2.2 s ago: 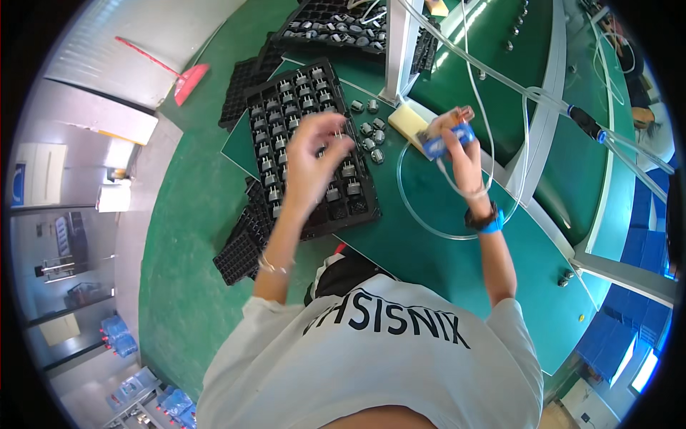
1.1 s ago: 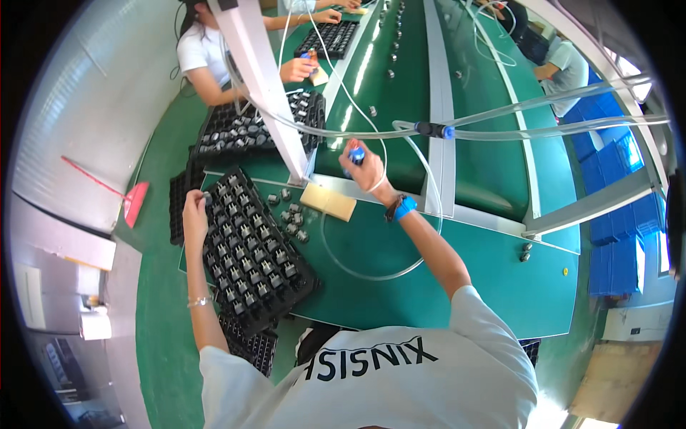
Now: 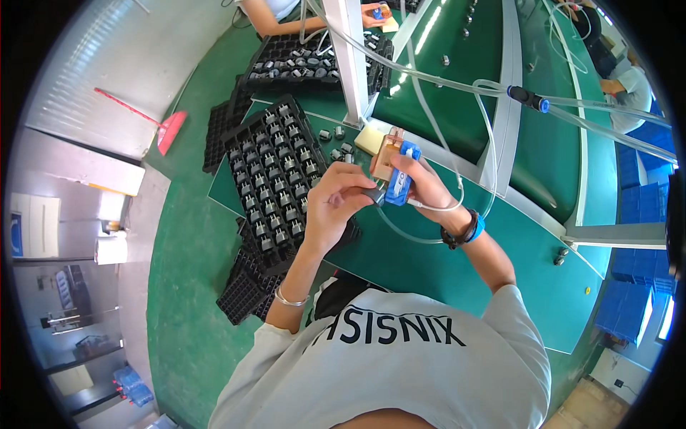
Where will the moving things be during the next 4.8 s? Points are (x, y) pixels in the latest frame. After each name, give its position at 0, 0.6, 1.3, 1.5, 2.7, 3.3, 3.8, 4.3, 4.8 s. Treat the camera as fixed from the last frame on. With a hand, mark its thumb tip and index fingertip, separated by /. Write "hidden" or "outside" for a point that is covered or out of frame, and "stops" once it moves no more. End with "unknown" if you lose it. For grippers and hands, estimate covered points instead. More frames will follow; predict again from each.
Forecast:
blue and amber handheld plug tester: (394, 166) (408, 137) (391, 140) (398, 145) stops
dark gray plug adapter: (375, 195) (398, 147) (387, 149) hidden hidden hidden hidden hidden hidden
left hand: (373, 201)/(370, 185) (349, 188)/(336, 166) (341, 194)/(340, 181) (340, 193)/(342, 180) (310, 199)/(315, 190) (331, 206)/(335, 197) (350, 213)/(354, 205) (402, 222)/(410, 202) (381, 174)/(378, 164)
right hand: (395, 158)/(374, 162) (399, 137)/(401, 131) (408, 138)/(393, 115) (416, 129)/(395, 112) (544, 110)/(550, 110) (533, 107)/(536, 102) (522, 111)/(523, 108) (455, 221)/(459, 197) (447, 155)/(443, 144)

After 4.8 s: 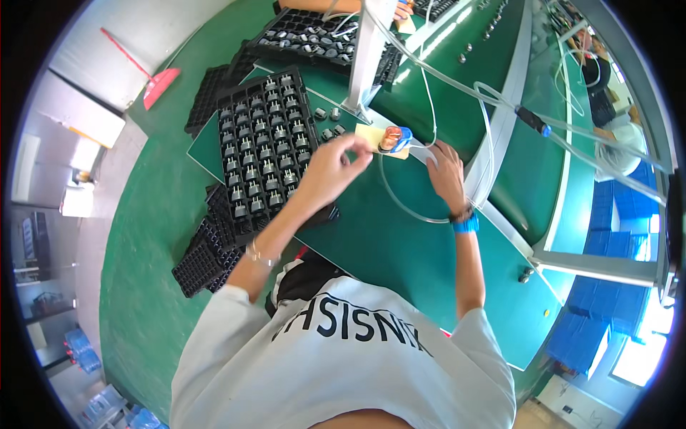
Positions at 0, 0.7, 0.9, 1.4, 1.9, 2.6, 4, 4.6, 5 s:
blue and amber handheld plug tester: (394, 139) (376, 147) (378, 138) (382, 138) (390, 136) (417, 114) (390, 165) (408, 146) (388, 137)
yellow sponge block: (381, 140) (374, 162) (376, 155) (372, 141) (381, 137) stops
dark gray plug adapter: hidden hidden hidden hidden (331, 148) (363, 169) (394, 172) (392, 147) hidden
left hand: (368, 161)/(366, 152) (358, 159)/(377, 139) (358, 152)/(374, 133) (360, 135)/(381, 115) (309, 160)/(312, 131) (318, 187)/(331, 171) (359, 189)/(356, 168) (336, 157)/(322, 131) (268, 92)/(269, 83)
right hand: (432, 158)/(430, 147) (406, 180)/(397, 166) (402, 163)/(403, 143) (376, 147)/(385, 127) (377, 142)/(388, 127) (402, 113)/(411, 107) (401, 144)/(367, 146) (403, 142)/(391, 135) (380, 143)/(389, 128)

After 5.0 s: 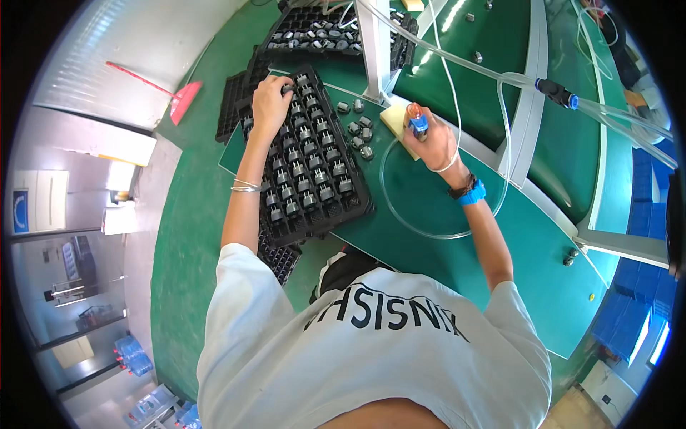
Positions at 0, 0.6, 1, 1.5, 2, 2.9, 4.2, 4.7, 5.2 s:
blue and amber handheld plug tester: (417, 122) (414, 122) (474, 74) (429, 121) (413, 149) (418, 124) stops
dark gray plug adapter: (287, 89) (284, 80) (299, 136) (368, 173) (386, 168) (410, 132) hidden hidden hidden
dark gray plug adapter: hidden hidden hidden hidden hidden hidden (321, 137) (336, 193) (474, 324)
left hand: (289, 91)/(289, 83) (280, 80)/(280, 77) (290, 134)/(296, 121) (365, 181)/(361, 159) (379, 170)/(363, 141) (301, 82)/(300, 76) (306, 131)/(320, 125) (324, 193)/(338, 178) (463, 397)/(480, 377)
right hand: (410, 130)/(417, 113) (403, 132)/(418, 109) (462, 71)/(472, 67) (437, 98)/(419, 96) (421, 134)/(398, 129) (408, 134)/(418, 111) stops

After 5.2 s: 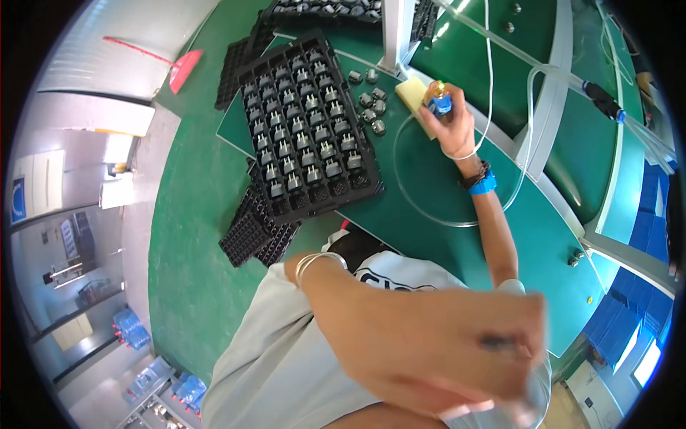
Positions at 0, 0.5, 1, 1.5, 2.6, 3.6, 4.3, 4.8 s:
blue and amber handheld plug tester: (439, 100) (439, 101) (440, 101) (436, 100) (489, 60) (426, 148) (441, 103) (437, 104)
dark gray plug adapter: (497, 343) (471, 362) (437, 381) (397, 400) (436, 187) (408, 172) hidden hidden
left hand: (478, 418)/(496, 398) outside outside (488, 388)/(473, 406) (385, 209)/(394, 179) (394, 187)/(392, 165) (272, 195)/(268, 184) (272, 198)/(267, 187)
right hand: (422, 110)/(441, 87) (423, 111)/(441, 88) (425, 111)/(443, 88) (425, 111)/(444, 89) (475, 57)/(485, 52) (430, 136)/(405, 130) (430, 110)/(440, 89) (421, 114)/(442, 87)

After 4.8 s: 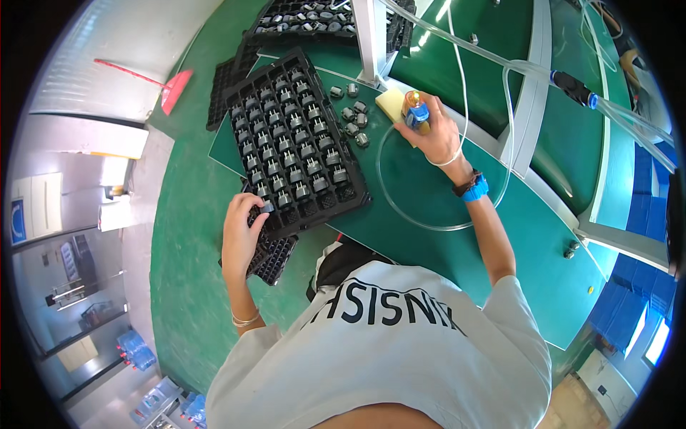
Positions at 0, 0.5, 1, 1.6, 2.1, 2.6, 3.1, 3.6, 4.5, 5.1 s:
blue and amber handheld plug tester: (416, 113) (471, 58) (411, 115) (385, 162) (418, 107) (414, 107) (474, 53) (422, 104) (415, 125) (416, 109)
dark gray plug adapter: (266, 206) (291, 180) (349, 176) (356, 188) hidden hidden hidden hidden hidden hidden
dark gray plug adapter: (284, 198) (284, 198) (284, 198) (284, 198) (280, 202) (281, 195) (299, 194) (351, 177) (390, 139) (408, 120)
left hand: (263, 216)/(258, 206) (287, 185)/(287, 167) (351, 183)/(347, 162) (359, 192)/(350, 170) (286, 207)/(281, 195) (278, 198)/(276, 188) (293, 199)/(293, 187) (350, 184)/(342, 165) (336, 178)/(321, 156) (300, 201)/(296, 189)
right hand: (401, 124)/(419, 95) (457, 54)/(468, 50) (414, 97)/(399, 96) (386, 150)/(367, 146) (407, 113)/(416, 97) (395, 123)/(413, 91) (460, 51)/(472, 48) (422, 85)/(409, 81) (408, 126)/(398, 114) (401, 124)/(418, 92)

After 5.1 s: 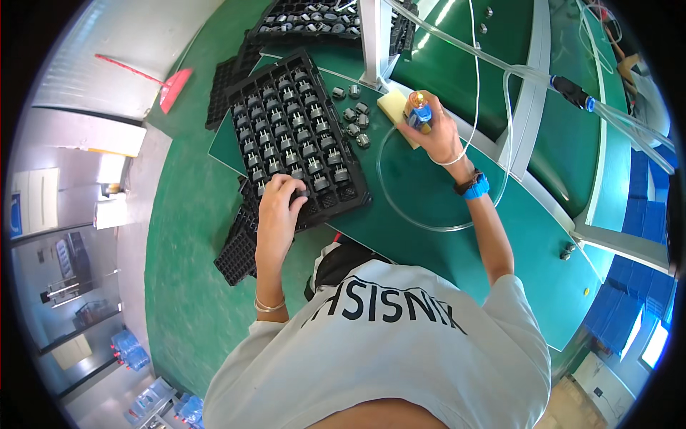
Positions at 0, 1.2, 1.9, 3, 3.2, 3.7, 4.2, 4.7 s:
blue and amber handheld plug tester: (419, 112) (443, 88) (387, 154) (421, 110) (417, 109) (460, 71) (454, 79) (408, 170)
dark gray plug adapter: (301, 192) (356, 180) (365, 182) (412, 119) (410, 118) hidden hidden hidden
dark gray plug adapter: (320, 183) hidden hidden (320, 182) (318, 183) (336, 192) (363, 188) (384, 194)
left hand: (302, 199)/(298, 188) (354, 191)/(345, 168) (361, 193)/(356, 172) (319, 186)/(317, 176) (313, 187)/(312, 177) (334, 198)/(332, 179) (363, 199)/(357, 175) (382, 206)/(373, 178)
right hand: (404, 125)/(421, 95) (444, 75)/(433, 71) (390, 137)/(368, 138) (401, 131)/(422, 91) (400, 133)/(421, 92) (449, 69)/(456, 65) (447, 77)/(441, 75) (406, 165)/(382, 159)

